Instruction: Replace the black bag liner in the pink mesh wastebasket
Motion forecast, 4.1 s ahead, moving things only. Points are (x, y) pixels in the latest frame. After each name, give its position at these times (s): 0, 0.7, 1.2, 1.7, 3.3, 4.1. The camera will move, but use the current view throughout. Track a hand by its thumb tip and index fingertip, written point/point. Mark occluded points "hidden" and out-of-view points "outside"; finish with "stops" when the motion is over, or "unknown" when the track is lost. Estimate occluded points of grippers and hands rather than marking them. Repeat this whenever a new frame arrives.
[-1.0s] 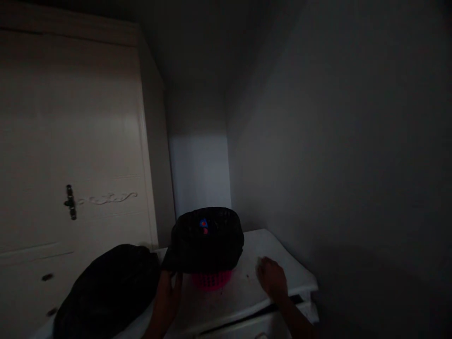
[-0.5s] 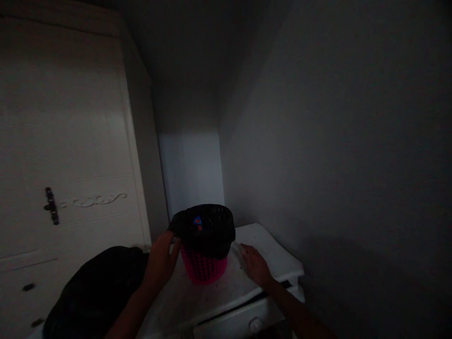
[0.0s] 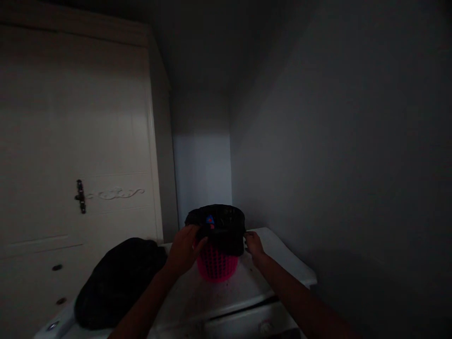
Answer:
small black trash bag with rubbish: (216, 229) (219, 221) (220, 223) (218, 221) (213, 211) (219, 229)
left hand: (205, 237)/(203, 231) (204, 224)/(203, 229) (206, 217)/(205, 228) (200, 218)/(201, 231) unknown
right hand: (242, 230)/(242, 233) (251, 207)/(251, 202) (239, 213)/(235, 211) (240, 205)/(237, 202) (238, 175)/(230, 169) (208, 238)/(201, 196)

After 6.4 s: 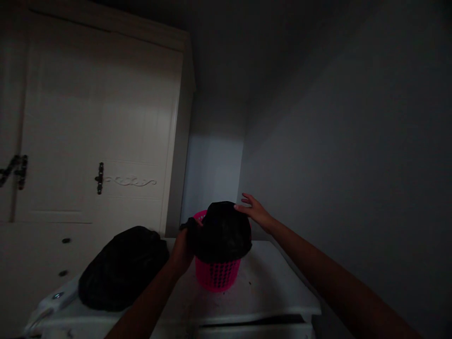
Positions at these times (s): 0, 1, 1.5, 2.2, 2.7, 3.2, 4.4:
small black trash bag with rubbish: (221, 233) (230, 228) (231, 233) (232, 225) (225, 224) (220, 227) (219, 225)
left hand: (196, 225)/(199, 228) (206, 205)/(211, 202) (218, 216)/(215, 208) (221, 224)/(222, 220) (227, 215)/(221, 208) (208, 191)/(220, 200) (214, 205)/(212, 204)
right hand: (234, 207)/(239, 194) (208, 230)/(211, 197) (211, 229)/(212, 225) (253, 199)/(250, 202) (231, 199)/(230, 203) (229, 198)/(225, 204) (219, 207)/(223, 207)

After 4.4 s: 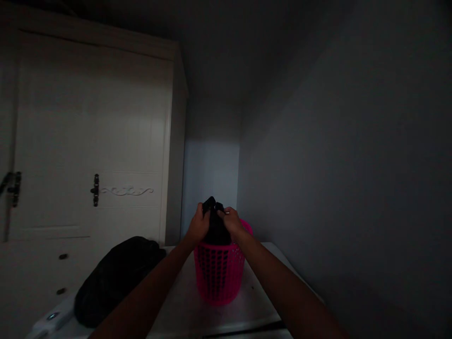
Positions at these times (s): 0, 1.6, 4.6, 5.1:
small black trash bag with rubbish: (216, 231) (213, 232) (267, 268) (266, 268)
right hand: (216, 212)/(220, 212) (218, 225)/(218, 225) (278, 269)/(284, 270) (277, 272)/(283, 275)

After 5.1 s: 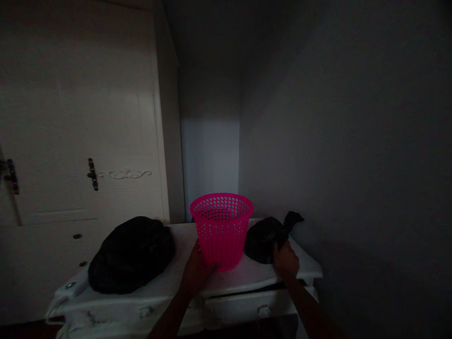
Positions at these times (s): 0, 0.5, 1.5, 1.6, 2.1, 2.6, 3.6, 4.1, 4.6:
empty black plastic bag: (132, 254) (132, 254) (132, 254) (132, 254) (132, 254) (132, 254) (132, 254) (129, 254) (155, 269)
left hand: (218, 261)/(205, 235) (218, 261)/(204, 236) (218, 261)/(205, 236) (218, 261)/(205, 236) (218, 261)/(205, 237) (218, 261)/(205, 236) (215, 262)/(203, 237) (152, 262)/(155, 260) (136, 265)/(145, 260)
right hand: (277, 242)/(282, 245) (277, 243)/(282, 246) (277, 243)/(282, 247) (277, 243)/(282, 247) (277, 243)/(282, 246) (277, 243)/(282, 246) (285, 244)/(291, 244) (283, 247)/(289, 242) (229, 263)/(227, 248)

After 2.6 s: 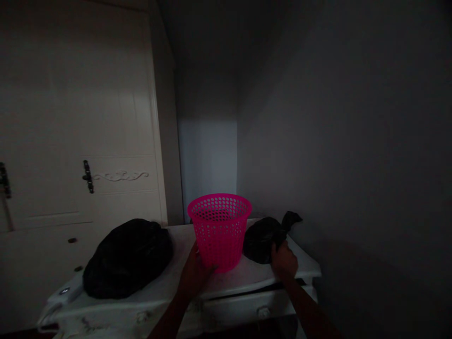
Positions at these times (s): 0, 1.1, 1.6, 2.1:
empty black plastic bag: (129, 259) (129, 259) (127, 258) (151, 274)
left hand: (216, 263)/(204, 238) (214, 263)/(201, 239) (150, 265)/(152, 263) (133, 269)/(142, 264)
right hand: (276, 243)/(281, 246) (284, 244)/(290, 243) (282, 246)/(288, 242) (227, 264)/(226, 250)

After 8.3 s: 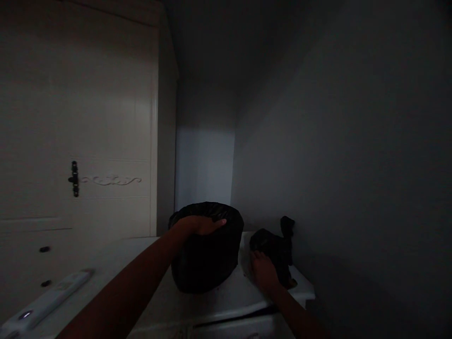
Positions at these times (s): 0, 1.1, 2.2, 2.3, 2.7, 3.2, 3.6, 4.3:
right hand: (254, 263)/(250, 255) (256, 263)/(255, 267) stops

